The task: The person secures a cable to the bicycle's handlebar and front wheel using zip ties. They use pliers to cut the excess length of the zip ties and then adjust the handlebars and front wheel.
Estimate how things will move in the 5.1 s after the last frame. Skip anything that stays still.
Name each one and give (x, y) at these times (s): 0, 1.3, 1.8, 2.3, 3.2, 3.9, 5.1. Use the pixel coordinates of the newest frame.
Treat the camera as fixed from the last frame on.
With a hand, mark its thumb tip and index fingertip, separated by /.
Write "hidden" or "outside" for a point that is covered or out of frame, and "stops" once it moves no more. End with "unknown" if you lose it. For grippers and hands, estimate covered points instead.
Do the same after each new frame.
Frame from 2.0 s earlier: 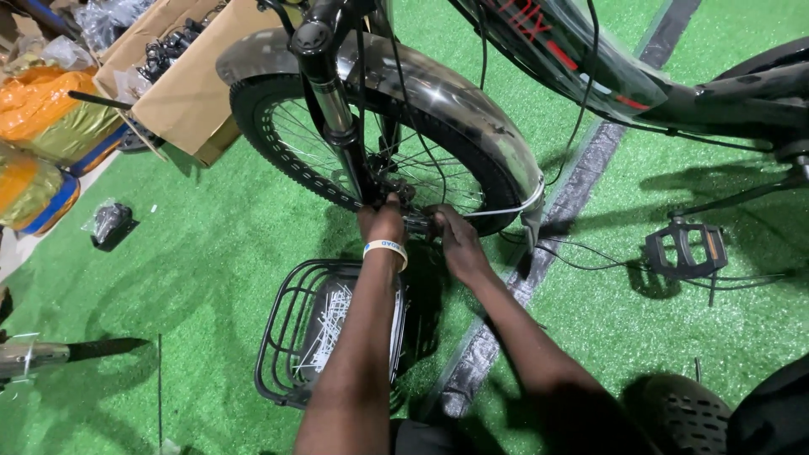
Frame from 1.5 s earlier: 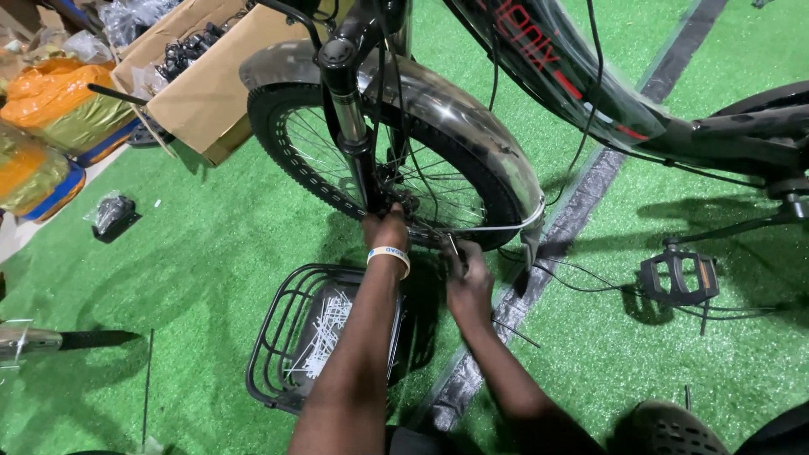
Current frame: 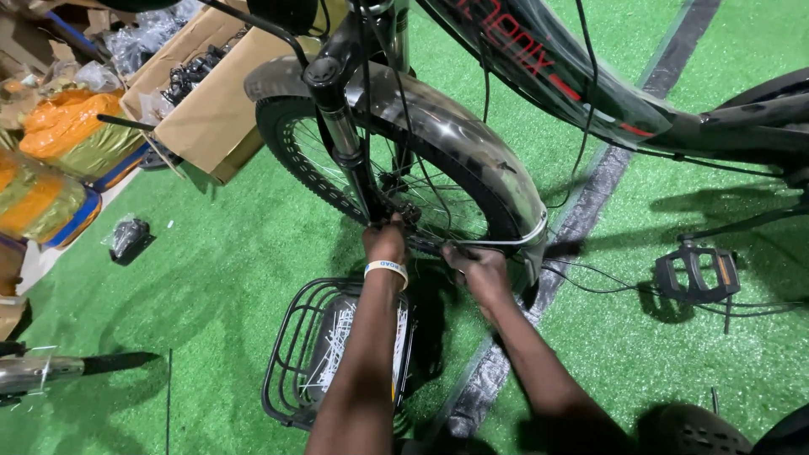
folding hex key multi-tool: (460, 255) (466, 265) (448, 260) (457, 257) (443, 266) (425, 267) hidden
left hand: (402, 216)/(395, 223) (406, 215)/(398, 224) (403, 217)/(395, 225) (406, 215)/(397, 225) (402, 216)/(396, 223) (392, 230)/(391, 235) (386, 235)/(382, 237)
right hand: (445, 253)/(450, 272) (469, 264)/(462, 263) (457, 258)/(453, 272) (449, 264)/(450, 265) (453, 249)/(446, 268) (436, 241)/(424, 273) (425, 245)/(426, 256)

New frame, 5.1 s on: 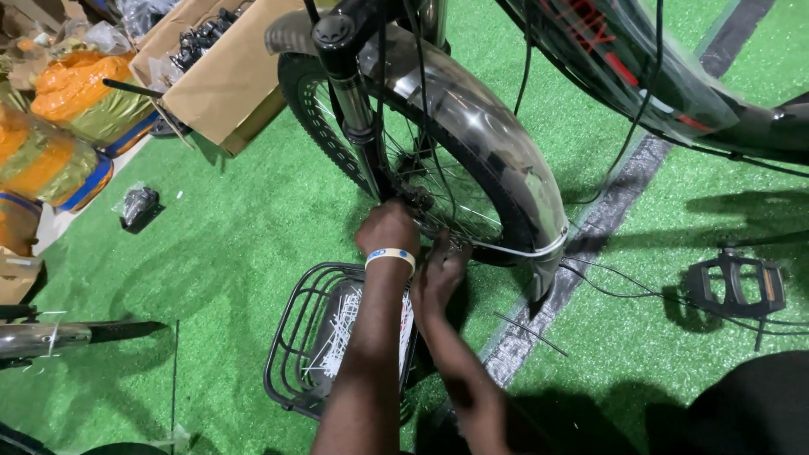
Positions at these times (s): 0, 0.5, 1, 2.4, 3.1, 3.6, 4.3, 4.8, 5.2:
folding hex key multi-tool: hidden (429, 276) (444, 283) (468, 379) stops
left hand: (401, 221)/(397, 224) (404, 217)/(405, 222) (407, 213)/(403, 218) (422, 241)/(430, 227) (422, 247)/(415, 224) (415, 234)/(414, 230) (404, 225)/(406, 221) (415, 232)/(417, 228) (414, 234)/(418, 224)
right hand: (442, 234)/(441, 244) (451, 228)/(437, 238) (454, 234)/(443, 241) (444, 269)/(434, 249) (440, 243)/(441, 226) (430, 243)/(420, 234) (438, 239)/(433, 236) (443, 239)/(430, 235) (446, 231)/(435, 216)

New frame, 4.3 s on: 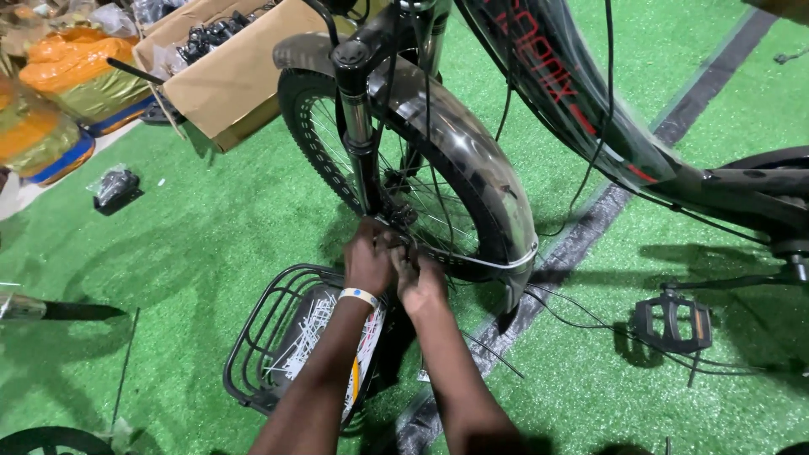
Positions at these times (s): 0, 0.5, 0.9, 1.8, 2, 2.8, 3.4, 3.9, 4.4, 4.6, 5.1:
thin steel brake cable: (404, 253) (405, 250) (404, 252) (406, 250) (405, 252) (405, 248) (403, 259) (408, 253) (411, 260) (412, 263) (415, 271)
left hand: (385, 233)/(387, 229) (394, 240)/(397, 237) (393, 242)/(398, 233) (406, 253)/(404, 237) (397, 250)/(400, 236) (392, 247)/(403, 236) (402, 246)/(402, 236) (415, 242)/(406, 236) (400, 242)/(399, 240) (408, 247)/(408, 242) (414, 245)/(417, 247)
right hand: (415, 252)/(410, 249) (420, 250)/(408, 244) (423, 242)/(415, 228) (415, 258)/(407, 250) (419, 252)/(410, 241) (409, 258)/(405, 262) (396, 268)/(383, 277) (401, 276)/(391, 286) (397, 279)/(388, 288) (403, 283)/(394, 293) (429, 291)/(417, 290)

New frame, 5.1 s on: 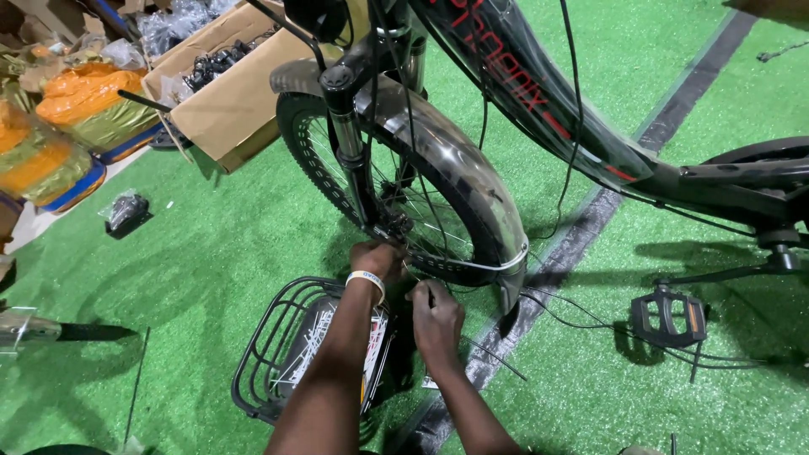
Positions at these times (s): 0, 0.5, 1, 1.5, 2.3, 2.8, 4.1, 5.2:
thin steel brake cable: (410, 272) (406, 259) (406, 265) (405, 270) (401, 256) (405, 257) (394, 261) (391, 256)
left hand: (408, 247)/(412, 249) (394, 244)/(397, 240) (394, 242)/(390, 243) (396, 248)/(401, 245) (391, 249)/(398, 243) (399, 251)/(398, 243) (381, 251)/(393, 242) (374, 253)/(379, 261)
right hand: (422, 289)/(411, 289) (405, 269)/(404, 266) (390, 251)/(385, 251) (413, 291)/(404, 289) (398, 262)/(400, 258) (401, 266)/(402, 265) (399, 256)/(401, 259) (403, 248)/(412, 254)

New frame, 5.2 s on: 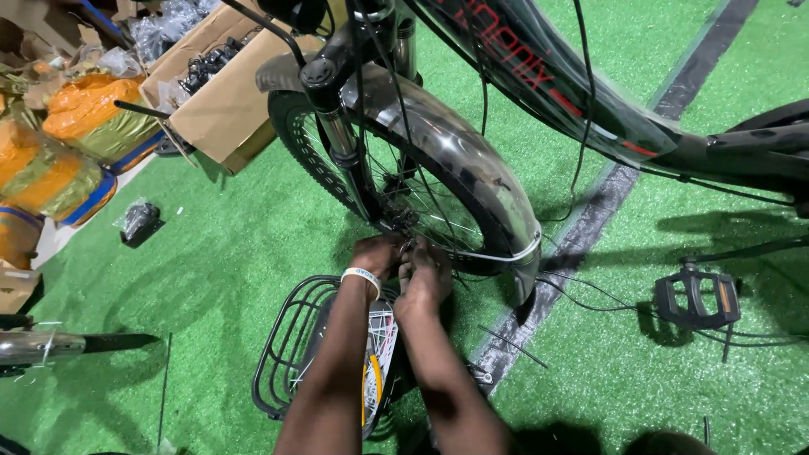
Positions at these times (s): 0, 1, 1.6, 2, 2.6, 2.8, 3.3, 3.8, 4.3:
left hand: (390, 248)/(395, 256) (405, 248)/(407, 237) (410, 251)/(408, 235) (406, 251)/(409, 236) (404, 249)/(408, 235) (400, 248)/(406, 236) (410, 238)/(404, 230) (394, 247)/(403, 236) (402, 258)/(407, 242)
right hand: (419, 242)/(429, 248) (414, 237)/(415, 231) (417, 251)/(413, 239) (416, 249)/(413, 241) (411, 262)/(412, 256) (413, 258)/(415, 252) (421, 242)/(414, 245) (423, 246)/(414, 249) (426, 249)/(413, 252)

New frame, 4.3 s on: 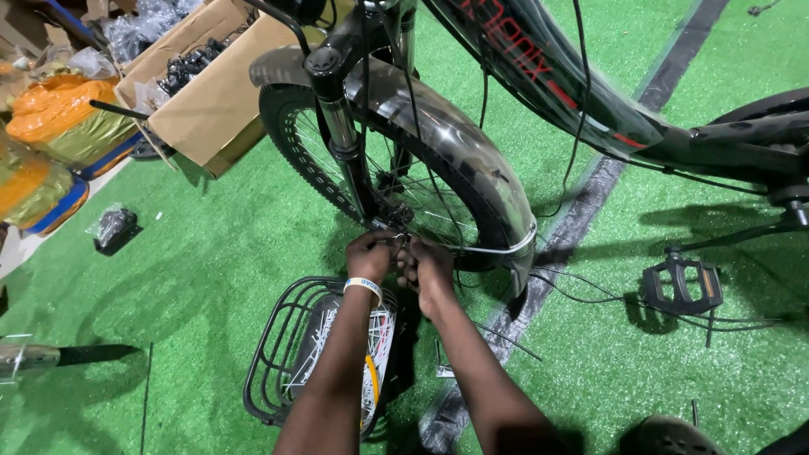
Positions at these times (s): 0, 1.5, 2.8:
black wire basket holding zip ties and pliers: (316, 355) (316, 355) (308, 371)
folding hex key multi-tool: (445, 372) (442, 369) (362, 338)
thin steel brake cable: (402, 241) (396, 225) (396, 225)
left hand: (392, 251)/(396, 235) (362, 274)/(357, 267) (350, 394)/(323, 411)
right hand: (416, 241)/(403, 244) (446, 334)/(461, 312) (383, 324)/(393, 304)

